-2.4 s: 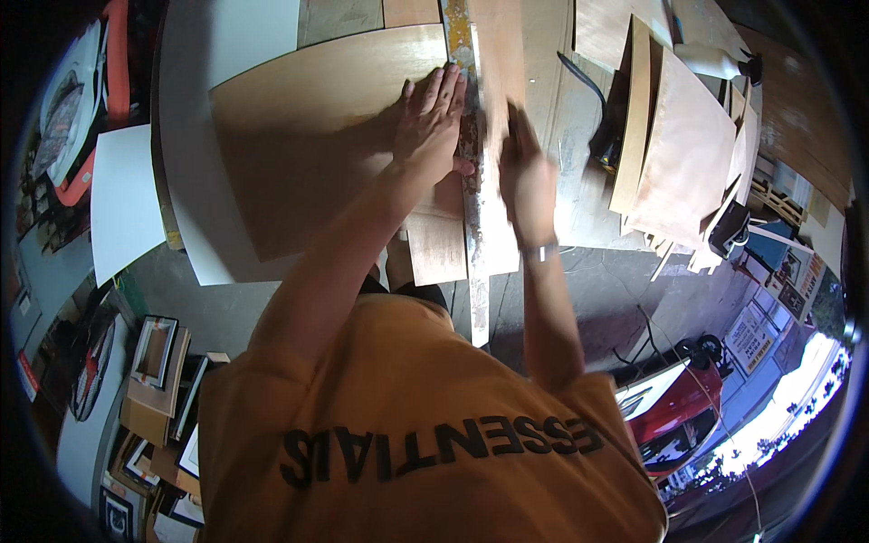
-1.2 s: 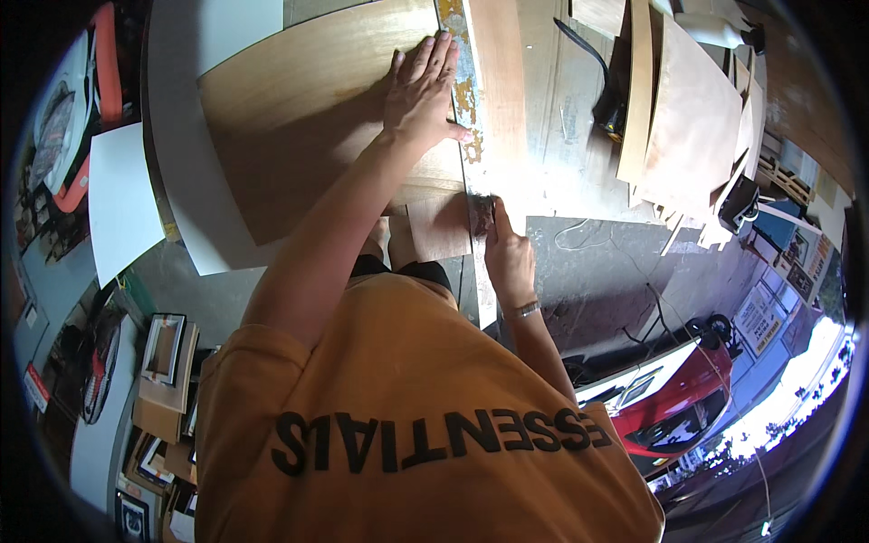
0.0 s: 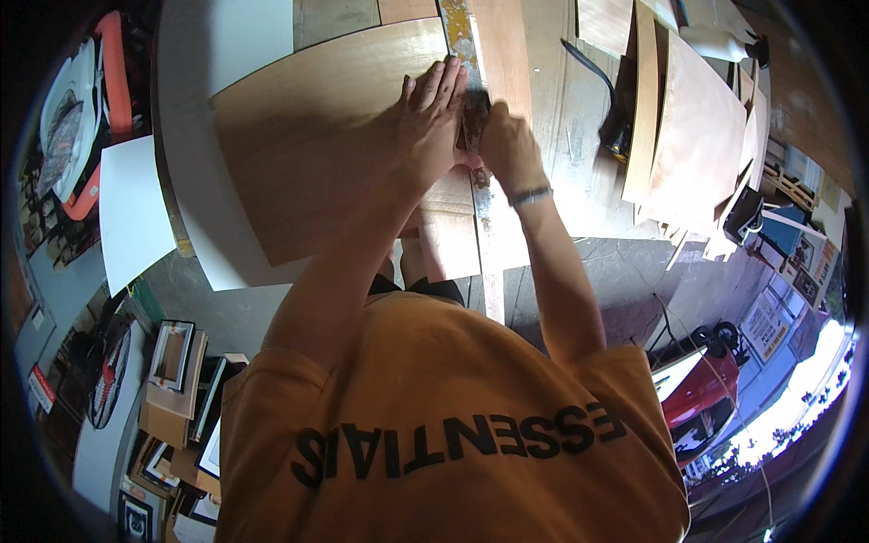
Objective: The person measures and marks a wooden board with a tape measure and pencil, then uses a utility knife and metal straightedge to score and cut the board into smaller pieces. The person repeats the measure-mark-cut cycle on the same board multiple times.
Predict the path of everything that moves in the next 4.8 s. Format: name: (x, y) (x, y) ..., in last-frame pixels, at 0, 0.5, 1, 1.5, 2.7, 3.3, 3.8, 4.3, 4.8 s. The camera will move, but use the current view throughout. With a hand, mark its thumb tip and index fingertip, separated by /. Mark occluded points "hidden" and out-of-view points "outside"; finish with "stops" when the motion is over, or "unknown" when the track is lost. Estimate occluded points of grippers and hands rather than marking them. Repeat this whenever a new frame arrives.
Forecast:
light plywood board: (339, 136) (342, 140) (338, 136) (338, 135) (351, 135) (360, 137) (356, 134) (299, 93) outside
yellow utility knife: (486, 111) (504, 240) (473, 13) (477, 59) (502, 237) (573, 149) (583, 161) stops
paint-chipped metal straightedge: (477, 156) (479, 157) (480, 149) (477, 149) (470, 104) (540, 32) stops
left hand: (476, 158)/(463, 69) (473, 159)/(461, 65) (477, 165)/(462, 68) (477, 165)/(462, 72) (336, 172)/(299, 144) (283, 216)/(266, 220) (294, 198)/(271, 193) (177, 177)/(191, 163) outside
right hand: (492, 120)/(496, 120) (504, 246)/(511, 246) (479, 22)/(484, 27) (479, 77)/(485, 79) (486, 246)/(512, 219) (561, 146)/(583, 151) (510, 157)/(537, 139) (516, 166)/(523, 156) (616, 212)/(602, 203)

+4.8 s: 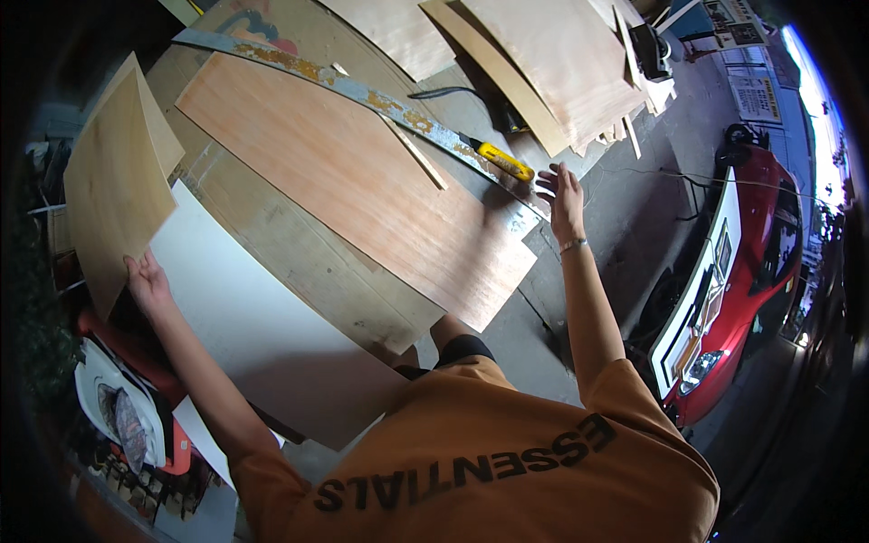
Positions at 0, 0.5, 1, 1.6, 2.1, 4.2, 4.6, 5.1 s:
light plywood board: (115, 190) (118, 181) (149, 244) stops
yellow and black tape measure: (508, 115) (508, 115) (508, 115) (507, 114) (448, 90) stops
long pale plywood strip: (500, 79) (536, 89) (581, 79) (545, 59) stops
large white sheet with handwritten measurements: (258, 319) (258, 319) (258, 319) (254, 320) (281, 322) (263, 328) stops
left hand: (125, 259)/(130, 243) (134, 258)/(144, 251) (187, 265)/(193, 267) (261, 349)/(232, 347) (315, 340)/(276, 346) unknown
right hand: (561, 165)/(546, 167) (595, 138)/(585, 140) (617, 129)/(600, 128) (505, 134)/(509, 97) (505, 97)/(501, 80) (278, 271)/(278, 266) stops

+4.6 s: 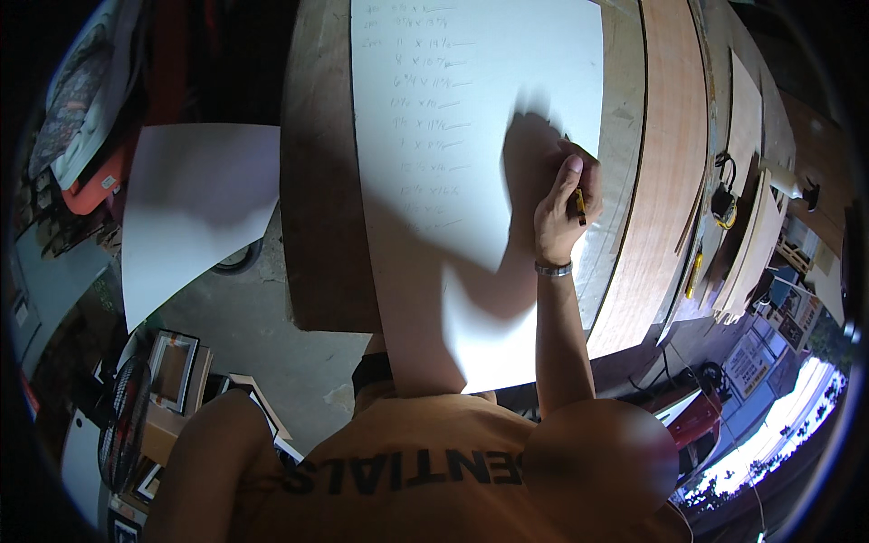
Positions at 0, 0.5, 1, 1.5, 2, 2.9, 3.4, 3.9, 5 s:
light plywood board: outside outside outside outside outside outside outside (483, 156) (522, 230)
yellow and black tape measure: (724, 206) (724, 206) (724, 206) (724, 206) (724, 206) (724, 206) (724, 206) (724, 206) (626, 292)
yellow pencil: (578, 194) (577, 195) (550, 125) (477, 20) (471, 19) outside (654, 50) hidden (687, 256)
large white sheet with handwritten measurements: (475, 170) (475, 170) (475, 170) (471, 160) (472, 156) (458, 163) (477, 37) stops
right hand: (576, 154)/(560, 142) (576, 157)/(561, 149) (534, 106)/(540, 99) (447, 2)/(450, 2) (437, 8)/(447, 10) outside (630, 11)/(609, 11) (636, 327)/(626, 317) (630, 312)/(643, 287)

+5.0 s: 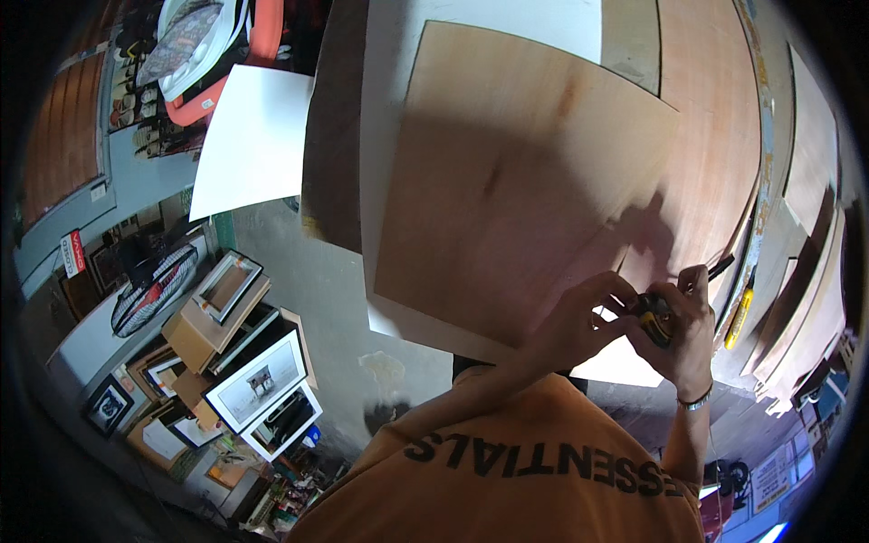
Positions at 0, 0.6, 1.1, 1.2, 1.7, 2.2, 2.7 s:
light plywood board: (523, 190) (523, 190) (523, 190) (523, 190) (523, 190) (524, 183) (579, 192)
yellow and black tape measure: (654, 316) (714, 226) (697, 201) (694, 203) (694, 209) (680, 285) (559, 388)
yellow pencil: (720, 266) (713, 272) hidden hidden hidden (721, 226) (587, 355)
left hand: (633, 324)/(633, 300) (422, 82)/(408, 94) (408, 78)/(394, 82) (407, 78)/(393, 81) (409, 83)/(395, 85) (435, 205)/(397, 182) (470, 211)/(484, 200)
right hand: (633, 322)/(656, 292) (708, 222)/(704, 219) (695, 193)/(699, 196) (694, 194)/(698, 196) (693, 198)/(698, 203) (672, 235)/(667, 236) (561, 345)/(550, 357)

